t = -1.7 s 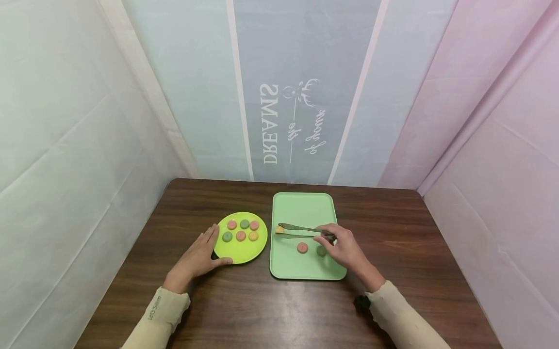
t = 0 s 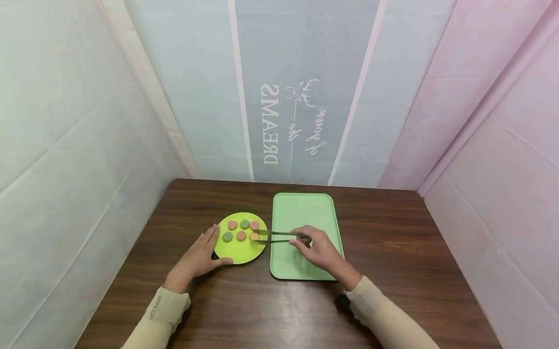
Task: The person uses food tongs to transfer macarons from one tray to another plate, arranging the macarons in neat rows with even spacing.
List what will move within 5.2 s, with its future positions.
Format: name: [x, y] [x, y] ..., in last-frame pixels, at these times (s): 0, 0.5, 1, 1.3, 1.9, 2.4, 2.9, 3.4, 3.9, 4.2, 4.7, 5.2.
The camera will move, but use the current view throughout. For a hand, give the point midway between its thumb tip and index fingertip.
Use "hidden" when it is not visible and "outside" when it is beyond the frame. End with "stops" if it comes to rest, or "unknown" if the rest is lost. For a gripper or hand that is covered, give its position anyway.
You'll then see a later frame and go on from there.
metal food tongs: [281, 237] [273, 240] [267, 241] [264, 242] [256, 244] [250, 245] [248, 246] [246, 245] [246, 245] [246, 244] stops
yellow macaron: [254, 237] [247, 241] [241, 242] [238, 243] [231, 246] stops
right hand: [293, 242] [286, 245] [279, 246] [275, 246] [266, 247] [261, 248] [258, 248] [256, 247] [256, 247] [256, 247] [257, 246] [262, 245]

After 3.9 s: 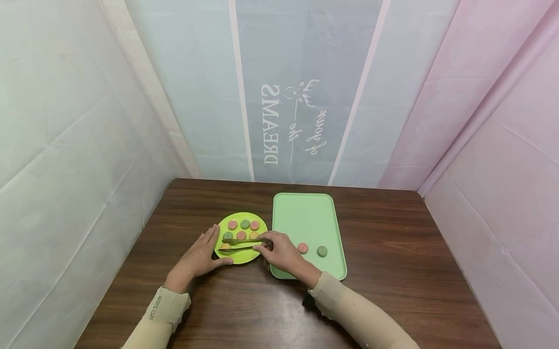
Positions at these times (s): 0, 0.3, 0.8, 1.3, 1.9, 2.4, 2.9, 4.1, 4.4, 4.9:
metal food tongs: [246, 245] [246, 245] [246, 244] [249, 242] [259, 240] [269, 240] [281, 238] [311, 240] [319, 240] [328, 243]
right hand: [256, 247] [256, 248] [257, 247] [262, 246] [270, 244] [280, 245] [293, 244] [324, 245] [333, 247] [342, 248]

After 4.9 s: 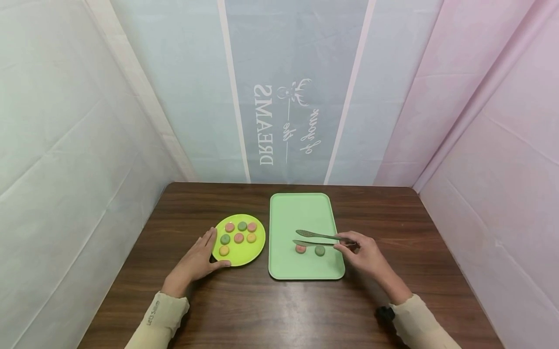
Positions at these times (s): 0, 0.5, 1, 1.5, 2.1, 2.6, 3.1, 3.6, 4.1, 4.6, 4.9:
metal food tongs: [325, 240] [330, 245] [330, 248] [330, 248] [330, 248] [330, 248] [327, 246] [322, 243] [317, 241] [310, 239] [305, 239]
pink macaron: [300, 248] [300, 248] [300, 248] [300, 247] [300, 247] [300, 247] [298, 245] [294, 241] [288, 239] [282, 238] [277, 238]
right hand: [340, 245] [345, 250] [345, 252] [344, 252] [344, 252] [344, 253] [341, 251] [336, 248] [331, 246] [324, 245] [318, 244]

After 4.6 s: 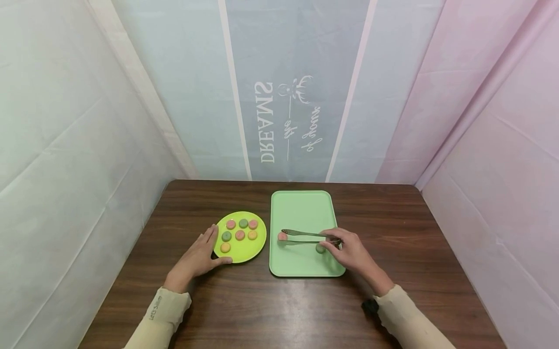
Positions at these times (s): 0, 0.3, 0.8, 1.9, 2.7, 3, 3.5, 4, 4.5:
metal food tongs: [311, 238] [306, 238] [299, 237] [284, 237] [275, 240] [272, 240] [268, 240] [265, 240] [263, 242]
pink macaron: [282, 237] [277, 237] [270, 236] [256, 238] [247, 243] [245, 244] [242, 243] stops
right hand: [324, 243] [319, 242] [311, 241] [297, 241] [286, 244] [284, 243] [278, 243] [276, 243] [274, 244]

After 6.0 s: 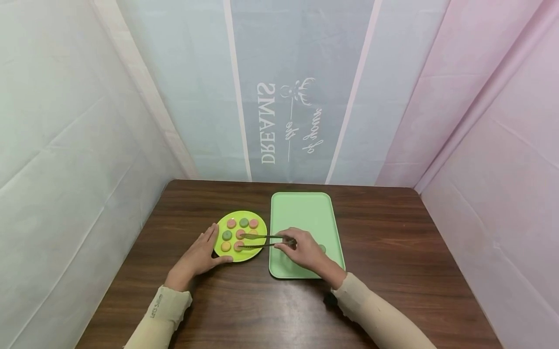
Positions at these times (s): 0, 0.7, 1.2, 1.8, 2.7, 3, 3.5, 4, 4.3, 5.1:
metal food tongs: [266, 241] [279, 238] [290, 237] [306, 238] [323, 237] [331, 237] [339, 240] [347, 242] [349, 244] [352, 250]
right hand: [278, 245] [292, 243] [303, 243] [319, 244] [338, 244] [346, 245] [355, 246] [363, 249] [366, 251] [371, 257]

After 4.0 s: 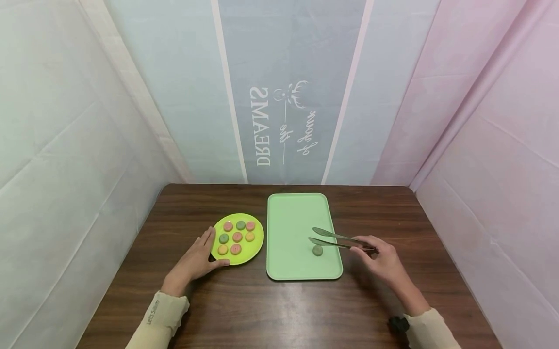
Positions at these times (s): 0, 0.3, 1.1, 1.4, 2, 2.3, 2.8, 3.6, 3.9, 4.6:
metal food tongs: [343, 242] [345, 244] [349, 250] [349, 250] [347, 251] [347, 251] [343, 251] [334, 248] [331, 247] [320, 245]
green macaron: [318, 250] [318, 250] [318, 250] [318, 250] [318, 250] [318, 250] [314, 250] [305, 248] [301, 247] [292, 244]
right hand: [359, 249] [363, 251] [367, 256] [366, 257] [364, 258] [364, 258] [360, 258] [351, 255] [346, 252] [336, 249]

